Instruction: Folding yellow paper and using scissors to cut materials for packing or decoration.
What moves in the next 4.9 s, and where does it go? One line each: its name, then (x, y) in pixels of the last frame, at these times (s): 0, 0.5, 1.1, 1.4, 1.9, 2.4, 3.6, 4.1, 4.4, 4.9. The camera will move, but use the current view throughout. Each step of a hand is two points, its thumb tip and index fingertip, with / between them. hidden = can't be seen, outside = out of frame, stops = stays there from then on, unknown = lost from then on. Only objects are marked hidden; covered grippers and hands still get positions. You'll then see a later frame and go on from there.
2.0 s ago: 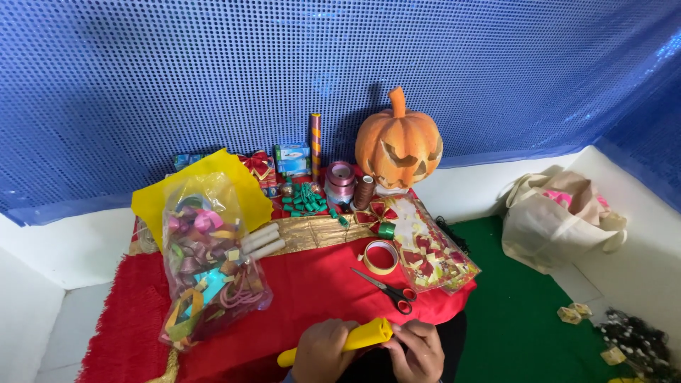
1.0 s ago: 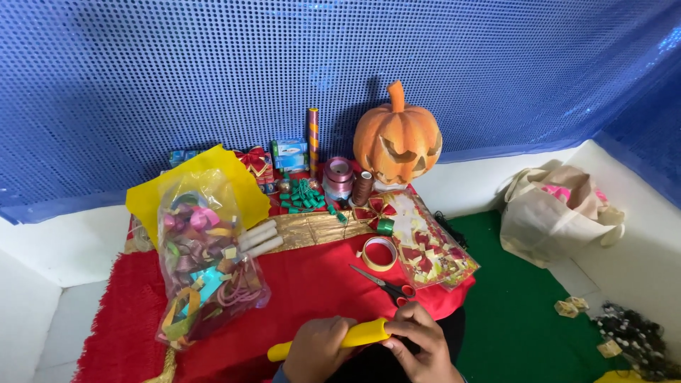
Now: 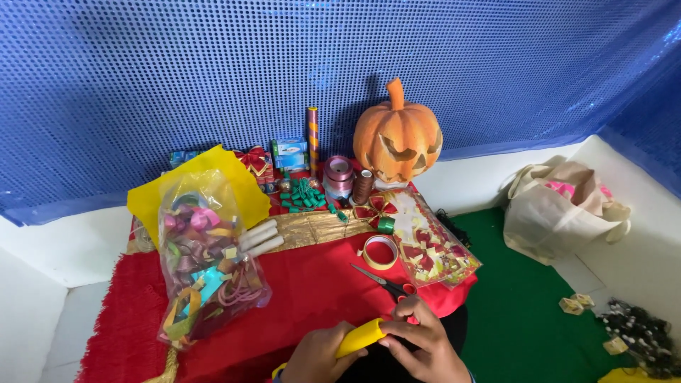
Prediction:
yellow paper-wrapped tube: (346, 345) (351, 347) (357, 349) (355, 348) (299, 327) (314, 328) (346, 305) (331, 284) (342, 305) (357, 328)
left hand: (366, 354)/(354, 336) (368, 359)/(354, 344) (375, 364)/(360, 350) (370, 363)/(357, 347) (286, 292)/(292, 310) (280, 287)/(292, 294) (339, 315)/(339, 293) (334, 290)/(339, 270) (352, 317)/(344, 292) (364, 342)/(366, 315)
right hand: (383, 340)/(379, 328) (378, 347)/(379, 333) (391, 340)/(385, 337) (389, 341)/(381, 334) (386, 311)/(382, 291) (330, 350)/(326, 327) (347, 310)/(359, 305) (330, 299)/(336, 291) (373, 299)/(370, 292) (387, 322)/(368, 331)

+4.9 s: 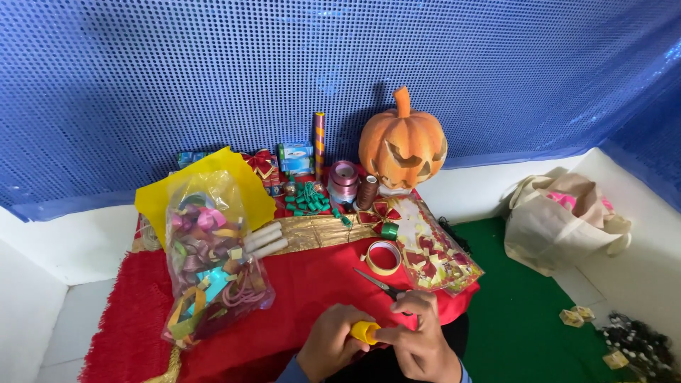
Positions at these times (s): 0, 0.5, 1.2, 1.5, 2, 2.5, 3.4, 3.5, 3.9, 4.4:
yellow paper-wrapped tube: (362, 332) (362, 338) (351, 317) (349, 317) (345, 317) (343, 303) (350, 302) stops
left hand: (369, 347)/(370, 319) (377, 350)/(373, 328) (349, 323)/(361, 305) (343, 321)/(361, 307) (353, 320)/(357, 307) (344, 306)/(350, 300) (351, 305)/(358, 294) (355, 306)/(361, 296) (356, 308)/(363, 296) (340, 307)/(359, 293)
right hand: (393, 327)/(374, 336) (379, 342)/(375, 348) (376, 320)/(366, 310) (362, 335)/(361, 315) (354, 317)/(361, 311) (386, 326)/(382, 325) (365, 320)/(355, 307) (368, 319)/(358, 310) (371, 316)/(363, 305) (348, 322)/(356, 302)

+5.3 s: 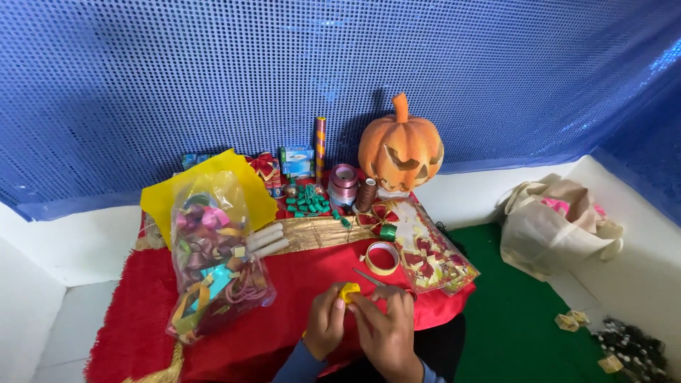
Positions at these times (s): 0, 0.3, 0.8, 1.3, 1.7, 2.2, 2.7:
left hand: (340, 297)/(351, 295) (341, 300)/(356, 291) (333, 298)/(352, 290) (342, 298)/(356, 293) (344, 300)/(355, 287) (350, 302)/(359, 295) (352, 303)/(349, 286)
right hand: (352, 304)/(353, 291) (352, 311)/(358, 301) (348, 305)/(350, 303) (354, 305)/(357, 307) (355, 306)/(352, 304) (360, 304)/(354, 306) (356, 299)/(353, 299)

